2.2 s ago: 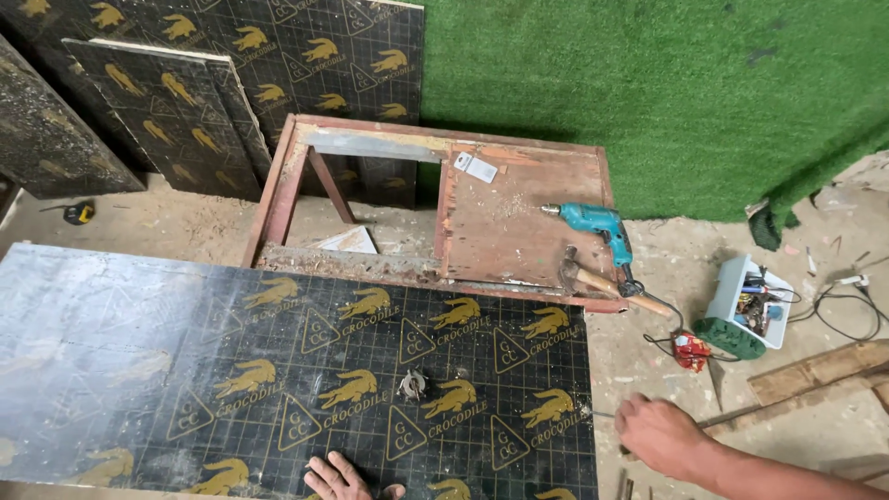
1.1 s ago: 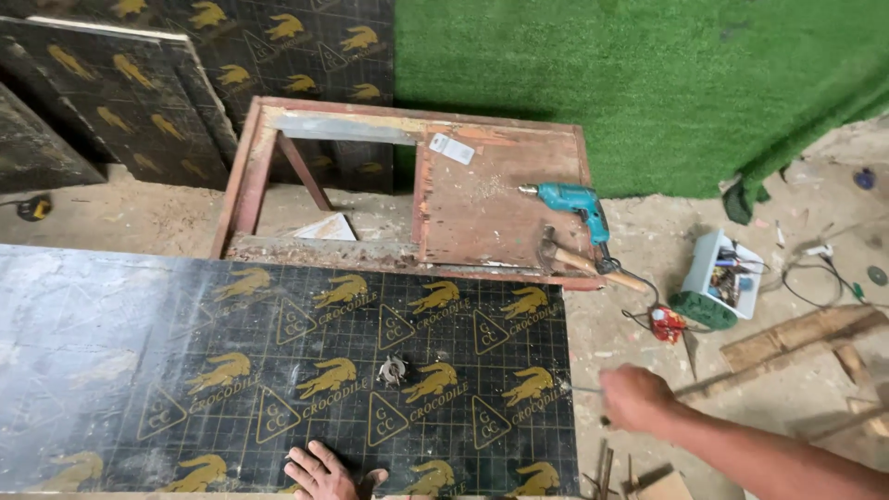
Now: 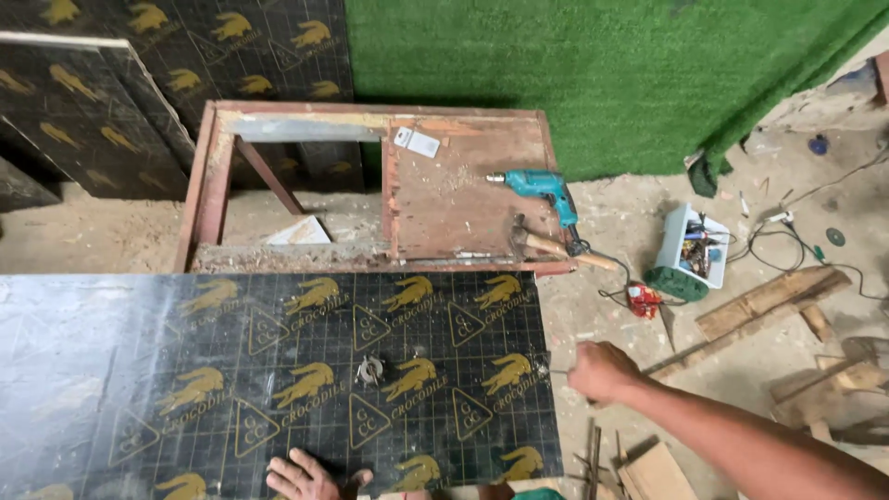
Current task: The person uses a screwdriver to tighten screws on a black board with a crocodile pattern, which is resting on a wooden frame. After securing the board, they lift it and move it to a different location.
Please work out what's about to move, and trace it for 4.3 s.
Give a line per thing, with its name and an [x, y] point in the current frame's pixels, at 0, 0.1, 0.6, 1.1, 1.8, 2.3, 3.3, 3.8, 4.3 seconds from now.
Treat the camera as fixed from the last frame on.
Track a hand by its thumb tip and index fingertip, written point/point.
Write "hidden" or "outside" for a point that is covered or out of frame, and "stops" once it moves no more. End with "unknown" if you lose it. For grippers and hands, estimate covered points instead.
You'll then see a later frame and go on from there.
right hand: [587, 385]/[582, 368] [597, 383]/[571, 357] [587, 384]/[563, 362] [577, 378]/[575, 382] [589, 387]/[588, 382] [585, 392]/[586, 397] [593, 388]/[589, 383] [590, 381]/[585, 382] [589, 384]/[587, 390]

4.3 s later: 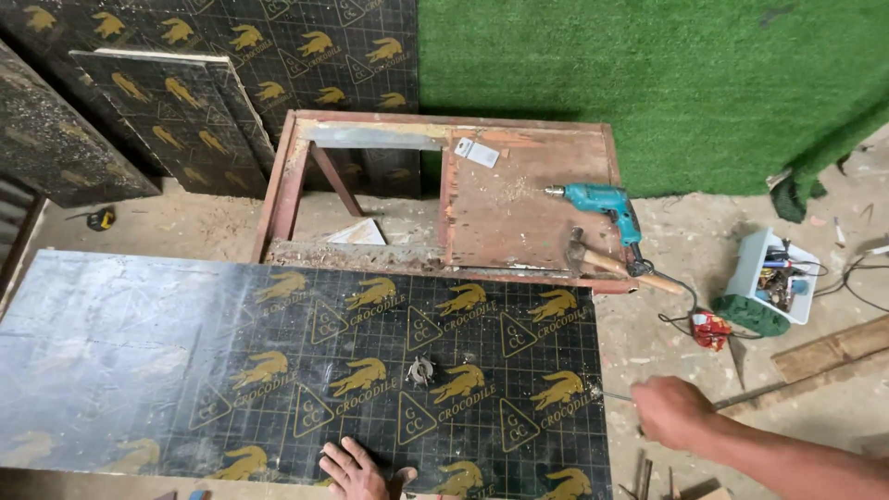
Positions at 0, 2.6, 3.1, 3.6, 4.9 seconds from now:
right hand: [650, 404]/[647, 410] [652, 400]/[652, 397] [644, 397]/[658, 399] [656, 415]/[630, 396] [644, 390]/[635, 396]

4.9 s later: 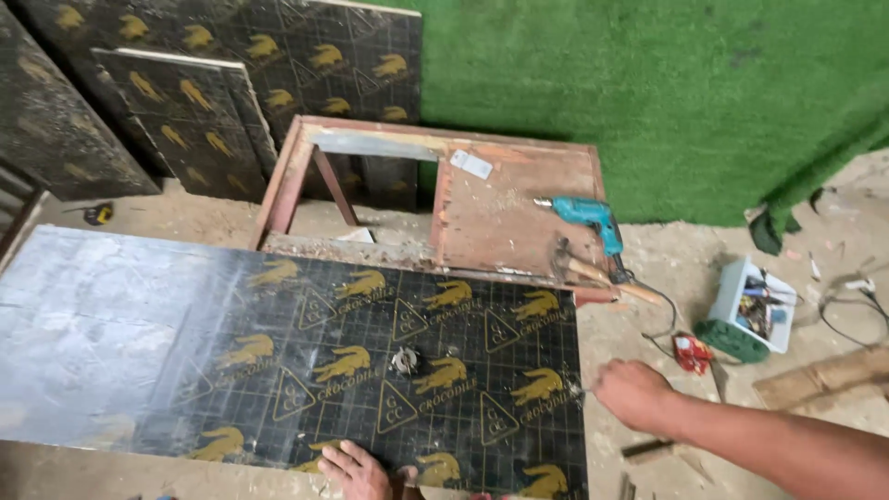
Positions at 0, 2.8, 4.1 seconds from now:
right hand: [619, 388]/[611, 395] [629, 382]/[628, 390] [618, 387]/[608, 370]

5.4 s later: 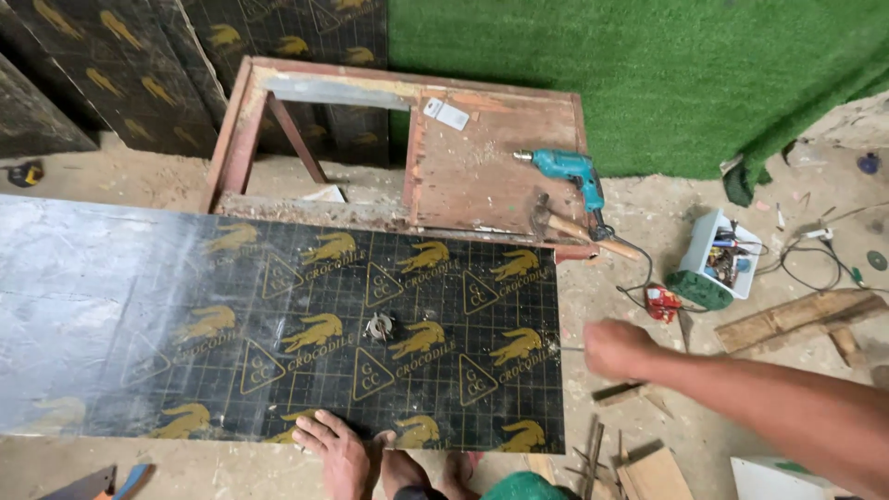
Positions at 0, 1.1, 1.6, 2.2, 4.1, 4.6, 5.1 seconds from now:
green-handled screwdriver: [581, 349] [580, 345] [587, 348] [584, 351] [447, 338] stops
wooden-handled claw hammer: [579, 232] [579, 232] [579, 232] [579, 232] [588, 233] [588, 230] [565, 215]
left hand: [396, 433]/[319, 414] [396, 438]/[318, 418] [395, 439]/[318, 418] [394, 440]/[316, 420] [457, 365]/[457, 355] unknown
right hand: [607, 348]/[605, 346] [608, 354]/[601, 344] [608, 349]/[610, 361] [606, 355]/[610, 365] [570, 246]/[569, 215] [564, 236]/[568, 228] [557, 225]/[552, 224]

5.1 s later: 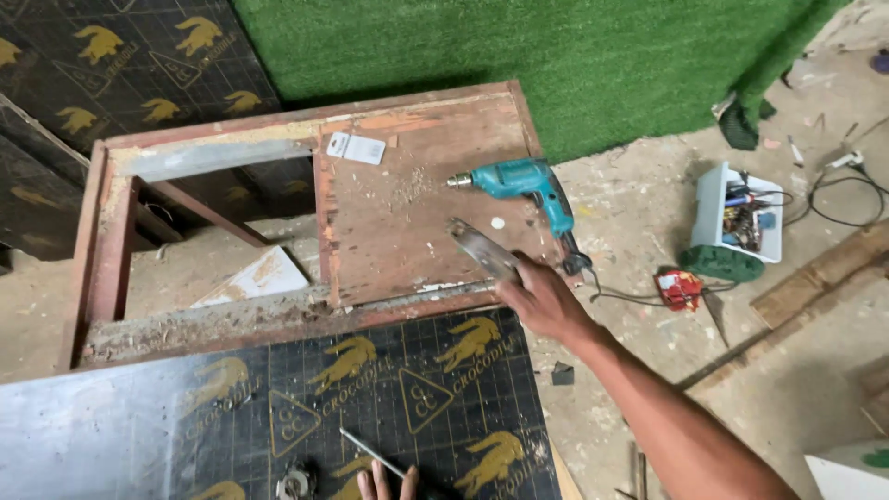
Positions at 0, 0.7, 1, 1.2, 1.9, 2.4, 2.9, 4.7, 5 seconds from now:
green-handled screwdriver: [383, 462] [383, 462] [383, 462] [383, 462] [383, 462] [383, 462] [383, 462] [580, 455] [570, 465]
wooden-handled claw hammer: [506, 269] outside [600, 493] outside [605, 484] [509, 280] [453, 268] stops
left hand: [419, 484]/[411, 468] [439, 492]/[415, 459] [440, 496]/[413, 459] [439, 491]/[413, 458] [439, 493]/[411, 458] [444, 490]/[413, 460] outside/[402, 461] [441, 497]/[407, 459] [440, 497]/[406, 460]
right hand: [500, 282]/[497, 274] outside outside outside [590, 495]/outside [492, 287]/[499, 274] outside/[439, 492] [653, 461]/[599, 442] [612, 474]/[584, 446]

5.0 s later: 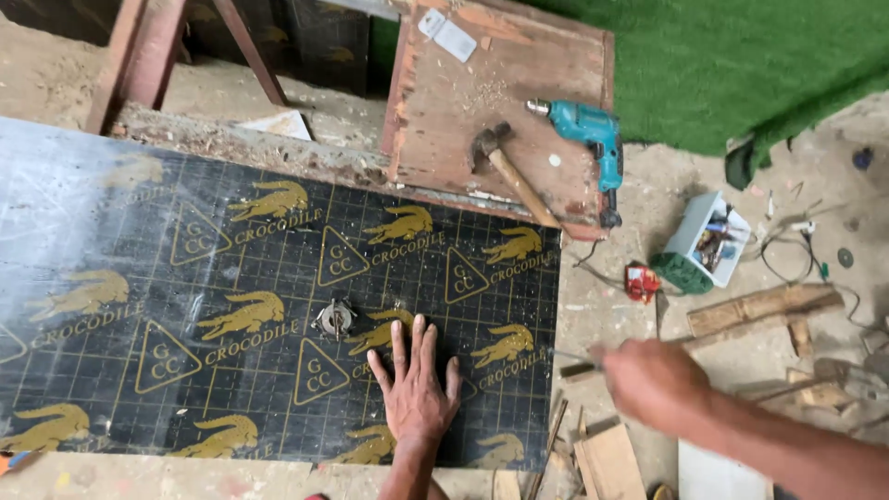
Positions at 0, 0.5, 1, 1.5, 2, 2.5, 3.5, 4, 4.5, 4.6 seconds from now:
green-handled screwdriver: [590, 360] [582, 368] [587, 361] [588, 361] [587, 360] [610, 371] outside [596, 487] [588, 487] [597, 481]
right hand: [622, 373]/[597, 352] [624, 382]/[597, 364] [623, 377]/[604, 361] [627, 386]/[606, 359] [623, 383]/[614, 359] [617, 390]/[614, 370] outside outside/[610, 491] outside/[595, 471] [611, 490]/[605, 474]

